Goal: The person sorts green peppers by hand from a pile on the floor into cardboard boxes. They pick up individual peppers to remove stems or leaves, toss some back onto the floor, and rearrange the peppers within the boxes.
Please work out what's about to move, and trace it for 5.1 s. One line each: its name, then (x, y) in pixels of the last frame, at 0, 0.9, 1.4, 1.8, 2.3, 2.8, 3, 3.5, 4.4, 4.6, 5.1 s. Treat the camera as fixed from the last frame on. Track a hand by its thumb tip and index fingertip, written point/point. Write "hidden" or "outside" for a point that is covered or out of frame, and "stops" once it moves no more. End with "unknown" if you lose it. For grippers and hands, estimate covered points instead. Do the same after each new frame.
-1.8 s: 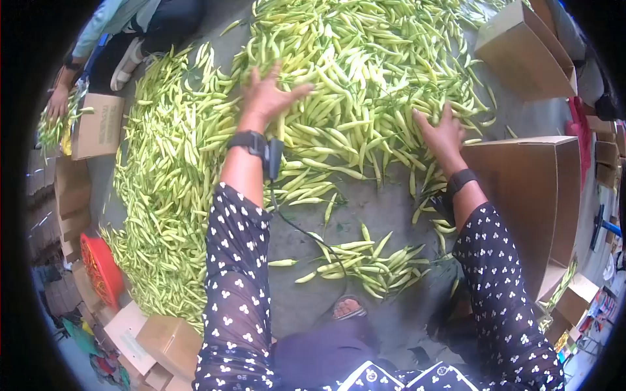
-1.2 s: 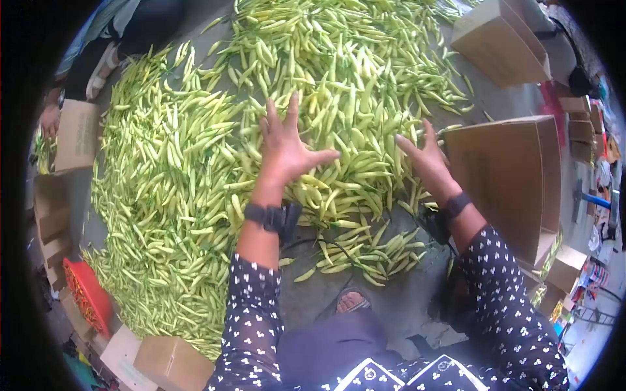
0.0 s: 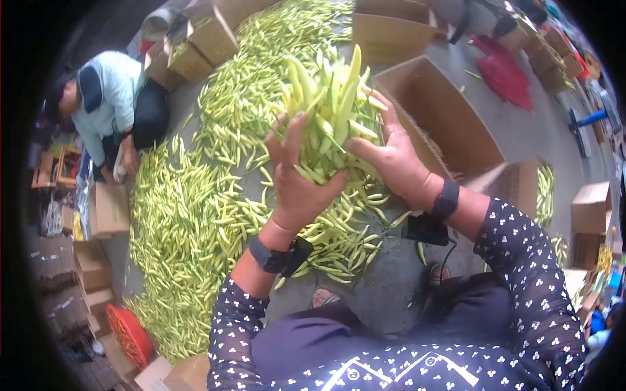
large open cardboard box: (440, 127) (440, 127) (440, 127) (440, 127) (440, 127) (440, 127) (440, 127) (440, 127) (422, 143) (413, 144) (421, 142)
bunch of green peppers: (328, 117) (458, 109) (431, 145) stops
left hand: (337, 170)/(301, 113) (454, 145)/(475, 113) (436, 132)/(451, 117) (440, 129)/(452, 129) (436, 138)/(464, 118) (339, 178)/(348, 157) (322, 200)/(326, 181) (337, 209)/(339, 194) (365, 211)/(367, 200) (364, 218)/(366, 207) (384, 222)/(388, 209)
right hand: (346, 143)/(364, 92) (481, 146)/(507, 112) (469, 158)/(464, 125) (468, 122)/(460, 116) (513, 114)/(504, 108) (448, 126)/(462, 117) (444, 108)/(456, 90) (414, 118)/(409, 97) (445, 127)/(444, 113) (450, 171)/(446, 158) (462, 204)/(468, 191)

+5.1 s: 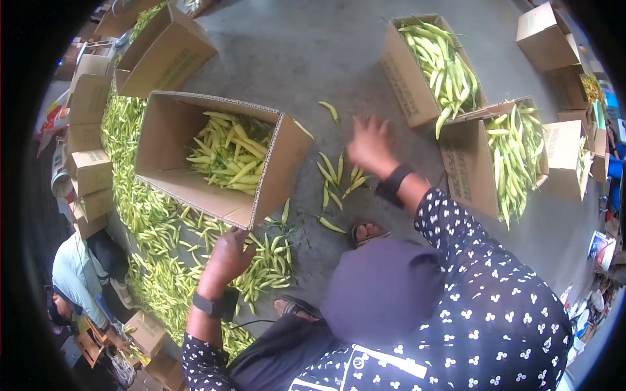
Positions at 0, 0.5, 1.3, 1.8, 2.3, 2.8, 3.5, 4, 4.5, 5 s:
bunch of green peppers: hidden hidden (240, 255) (243, 264) (235, 254) (232, 244) (133, 223) (193, 199) hidden hidden
left hand: (251, 249)/(251, 231) (259, 264)/(258, 245) (261, 301)/(252, 282) (256, 298)/(217, 286) (251, 274)/(217, 258) (238, 263)/(207, 241) (162, 239)/(115, 237) (160, 218)/(139, 198) (293, 291)/(268, 264) (191, 272)/(163, 276)
right hand: (356, 142)/(354, 121) (320, 138)/(298, 130) (354, 220)/(334, 183) (251, 230)/(224, 207) (224, 257)/(223, 224) (217, 239)/(226, 220) (122, 243)/(110, 211) (177, 200)/(175, 180) (307, 260)/(271, 234) (215, 224)/(195, 206)

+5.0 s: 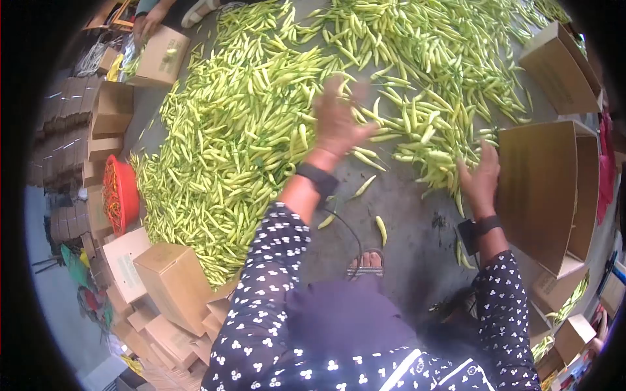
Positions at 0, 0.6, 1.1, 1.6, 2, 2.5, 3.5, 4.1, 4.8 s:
bunch of green peppers: hidden (364, 128) (378, 138) (395, 135) (456, 129) (617, 194) (561, 198) stops
small handful of green peppers: hidden hidden hidden hidden hidden hidden (444, 217) (444, 217) (424, 185)
left hand: (376, 126)/(361, 79) (349, 124)/(320, 97) (347, 133)/(316, 90) (399, 176)/(383, 114) (453, 189)/(446, 111) unknown
right hand: (460, 161)/(483, 138) (399, 135)/(426, 116) (412, 129)/(437, 117) (398, 140)/(417, 123) (463, 150)/(479, 119) unknown

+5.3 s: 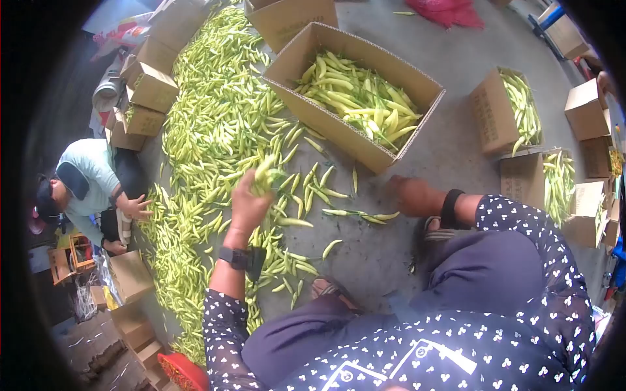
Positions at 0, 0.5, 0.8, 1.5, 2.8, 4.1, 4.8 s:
small handful of green peppers: (266, 176) (362, 58) (370, 86) hidden hidden hidden hidden
few green peppers: hidden hidden (309, 183) (290, 171) (285, 151) hidden hidden
few green peppers: (377, 217) (372, 218) (371, 218) (365, 214) (464, 133) hidden hidden
left hand: (273, 189)/(266, 174) (372, 33)/(367, 5) (297, 109)/(290, 84) (296, 178)/(299, 169) (284, 152)/(283, 139) (327, 167)/(331, 152) (290, 157)/(284, 153)
right hand: (397, 206)/(391, 193) (381, 219)/(379, 212) (385, 213)/(384, 210) (379, 215)/(376, 210) (462, 139)/(465, 133) (444, 173)/(443, 167) (377, 220)/(362, 211)

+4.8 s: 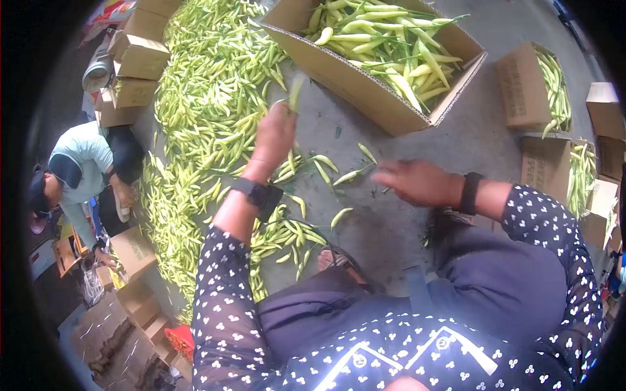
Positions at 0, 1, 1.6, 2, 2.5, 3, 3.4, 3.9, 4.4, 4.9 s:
large open cardboard box: (377, 54) (377, 54) (377, 54) (377, 54) (377, 54) (377, 54) (377, 54) (377, 54) (417, 44) (517, 83)
bunch of green peppers: hidden (242, 129) (242, 133) (237, 144) (238, 127) outside (366, 14) (392, 23) hidden hidden
left hand: (295, 116)/(288, 111) (283, 173)/(290, 158) (243, 164)/(212, 136) (245, 160)/(219, 136) (242, 148)/(230, 119) (351, 7)/outside (343, 42)/outside (356, 33)/outside outside (450, 68)/(448, 54)
right hand: (395, 190)/(379, 179) (362, 169)/(362, 163) (262, 112)/(261, 90) (241, 150)/(237, 122) (228, 133)/(233, 123) outside (402, 41)/(390, 2) (458, 24)/(455, 7) (515, 63)/(511, 60) (575, 126)/(574, 129)

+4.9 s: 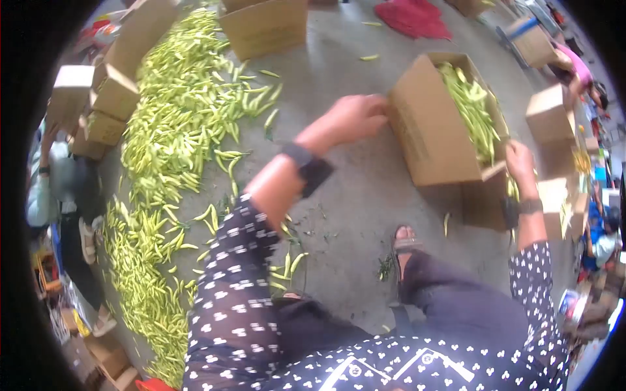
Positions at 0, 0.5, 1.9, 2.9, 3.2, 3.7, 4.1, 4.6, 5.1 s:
small empty cardboard box: hidden hidden hidden hidden outside outside (188, 369) (162, 232) (164, 251)
few stray green peppers: hidden (447, 225) (365, 25) outside (221, 179) (245, 216) (235, 213) (228, 206) hidden
left hand: (384, 120)/(384, 108) (277, 248)/(280, 245) (203, 227)/(205, 212) (204, 269)/(197, 261) (256, 292)/(230, 290) outside (204, 375)/(194, 374) (174, 232)/(170, 227) (152, 305)/(151, 306)
right hand: (506, 143)/(507, 145) (458, 210)/(469, 200) (366, 26)/(369, 24) (222, 3)/(221, 4) (240, 186)/(234, 187) (256, 214)/(251, 214) (248, 217)/(243, 216) (239, 206)/(228, 208) (158, 233)/(143, 231)

